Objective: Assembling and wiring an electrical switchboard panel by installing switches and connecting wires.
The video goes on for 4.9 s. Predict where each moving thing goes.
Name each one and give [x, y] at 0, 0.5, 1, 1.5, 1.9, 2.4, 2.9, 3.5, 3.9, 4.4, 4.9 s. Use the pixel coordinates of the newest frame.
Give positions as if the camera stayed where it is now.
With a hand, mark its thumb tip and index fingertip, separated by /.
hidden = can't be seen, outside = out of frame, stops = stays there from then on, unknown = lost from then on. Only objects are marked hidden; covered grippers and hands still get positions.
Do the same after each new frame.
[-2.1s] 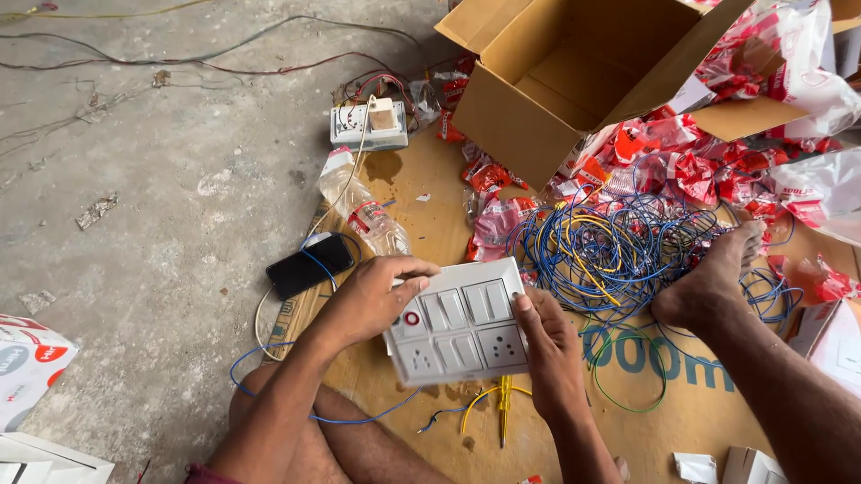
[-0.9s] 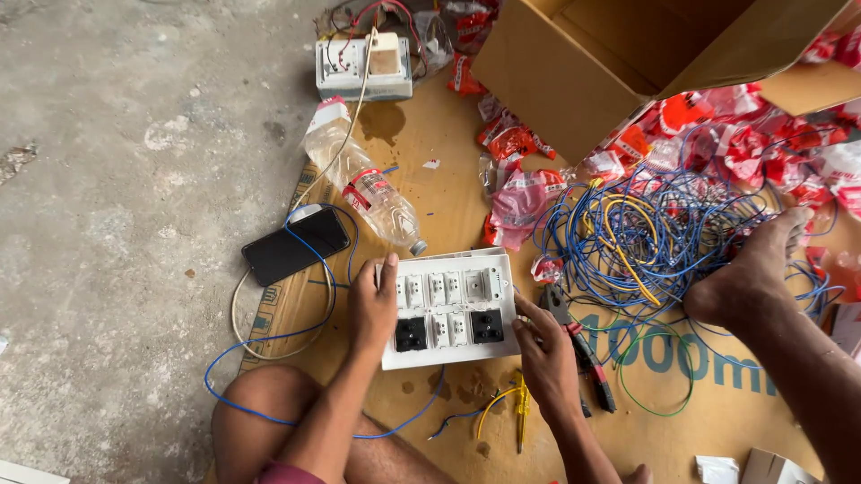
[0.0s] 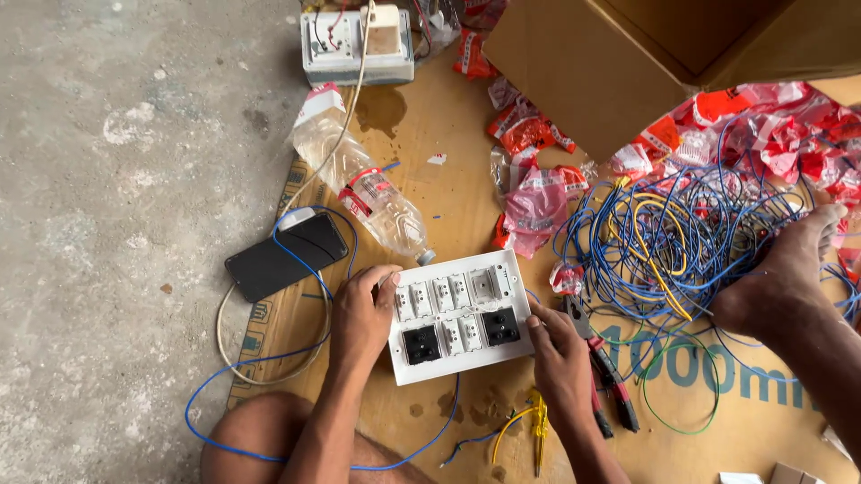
red-handled pliers: [596, 356] [596, 356] [596, 356] [590, 346] [598, 360] [572, 400] [592, 389] [606, 404] stops
long blue wire: [188, 410] [188, 410] [188, 410] [193, 405] [201, 387] [202, 409] [204, 404] [198, 400] [181, 401] [191, 369] [194, 373]
left hand: [395, 273]/[393, 267] [408, 280]/[407, 274] [409, 258]/[401, 256] [480, 416]/[453, 412] [458, 396]/[468, 386] [516, 404]/[501, 404] [500, 398]/[487, 398] [498, 410]/[489, 408] [413, 327]/[408, 325] [406, 316]/[401, 312] [404, 316]/[400, 311]
right hand: [531, 321]/[528, 302] [540, 331]/[534, 317] [562, 335]/[557, 320] [569, 368]/[605, 335] [595, 366]/[606, 350] [544, 396]/[551, 380] [548, 402]/[559, 385] [524, 409]/[521, 415] [487, 331]/[486, 321] [480, 307]/[479, 296] [480, 307]/[477, 298]

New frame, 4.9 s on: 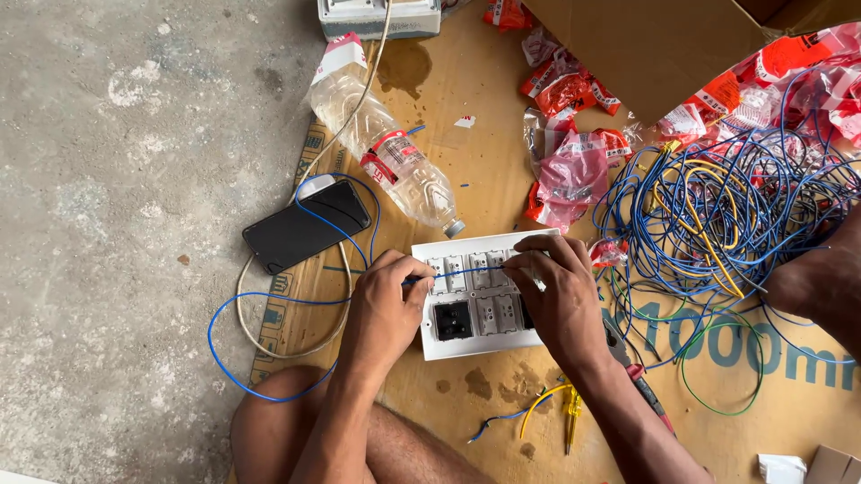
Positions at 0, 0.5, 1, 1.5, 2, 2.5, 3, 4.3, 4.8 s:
red-handled pliers: [635, 375] [635, 375] [635, 375] [635, 375] [644, 382] [533, 367] [541, 339] [557, 349] [619, 321]
long blue wire: [211, 333] [215, 330] [218, 327] [223, 323] [248, 338] [263, 329] [265, 322] [273, 318] [414, 236]
left hand: [432, 282]/[428, 275] [436, 280]/[432, 276] [437, 278]/[434, 275] [438, 278]/[433, 275] [480, 292]/[475, 288] [490, 288]/[493, 285] [519, 304]/[515, 304] [527, 326]/[521, 325] [572, 299]/[584, 293]
right hand: [514, 274]/[511, 264] [518, 273]/[515, 263] [518, 276]/[518, 264] [599, 292]/[614, 262] [623, 388]/[640, 367] [514, 395]/[520, 355] [521, 365]/[529, 325] [561, 396]/[554, 323] [596, 352]/[602, 318]

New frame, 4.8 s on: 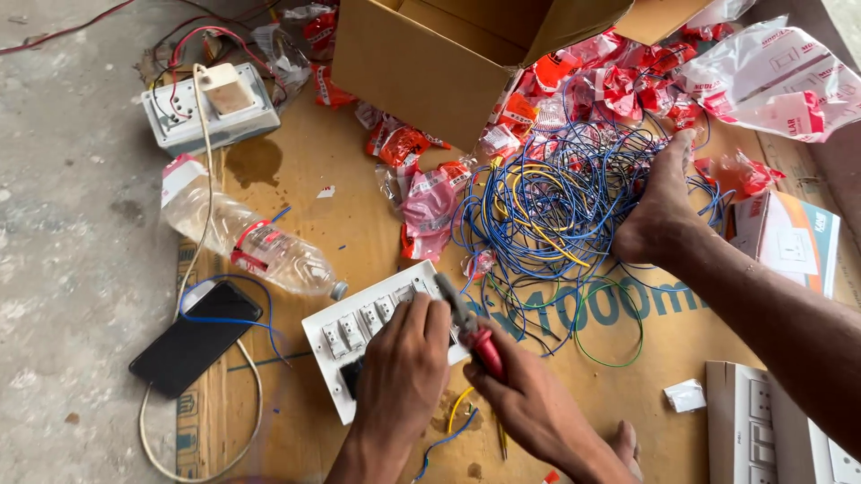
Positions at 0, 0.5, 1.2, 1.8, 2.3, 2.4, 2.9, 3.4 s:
red-handled pliers: [478, 339] [476, 320] [475, 328] [475, 328] [481, 333] [483, 336] [498, 314] [477, 315]
long blue wire: [269, 333] [310, 320] [297, 323] [308, 358] [315, 362] [313, 361] [307, 364] [309, 367]
left hand: [434, 334]/[438, 327] [440, 287]/[441, 297] [441, 307]/[451, 331] [434, 318]/[432, 313] [439, 311]/[448, 329] [439, 314]/[448, 334] [464, 352]/[476, 389] [493, 321]/[449, 285]
right hand: [470, 374]/[472, 339] [468, 343]/[467, 286] [467, 345]/[462, 300] [465, 363]/[466, 322] [478, 348]/[475, 307] [483, 350]/[476, 310] [486, 339]/[488, 301] [479, 342]/[484, 289]

